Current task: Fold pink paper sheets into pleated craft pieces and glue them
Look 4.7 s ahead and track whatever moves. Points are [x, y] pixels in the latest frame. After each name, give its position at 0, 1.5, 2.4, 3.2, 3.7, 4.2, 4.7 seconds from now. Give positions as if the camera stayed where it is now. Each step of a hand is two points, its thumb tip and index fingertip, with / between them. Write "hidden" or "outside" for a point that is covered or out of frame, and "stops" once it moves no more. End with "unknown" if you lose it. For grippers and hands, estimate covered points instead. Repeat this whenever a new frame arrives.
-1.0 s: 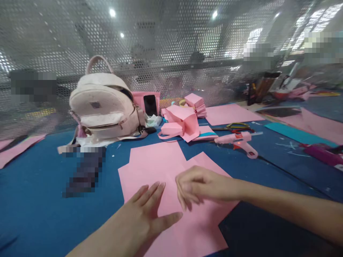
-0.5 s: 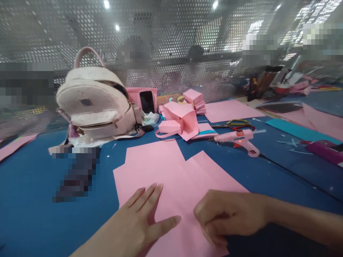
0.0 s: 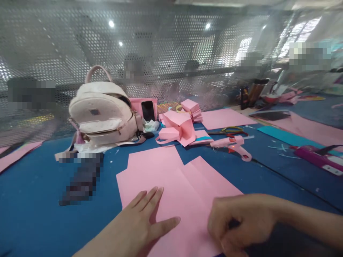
creased pink paper sheet: [178, 201] [178, 198] [168, 193] [167, 192] [168, 192] [167, 191] [168, 173]
left hand: [148, 228]/[182, 216] [155, 226]/[177, 212] [152, 180]/[142, 200] [152, 180]/[142, 199] [152, 181]/[141, 199] [144, 172]/[132, 191] [130, 164]/[123, 181]
right hand: [225, 243]/[247, 255] [197, 189]/[199, 194] [162, 177]/[163, 179] [162, 180]/[161, 176] [163, 181]/[161, 176] [167, 174]/[170, 174] [183, 137]/[188, 142]

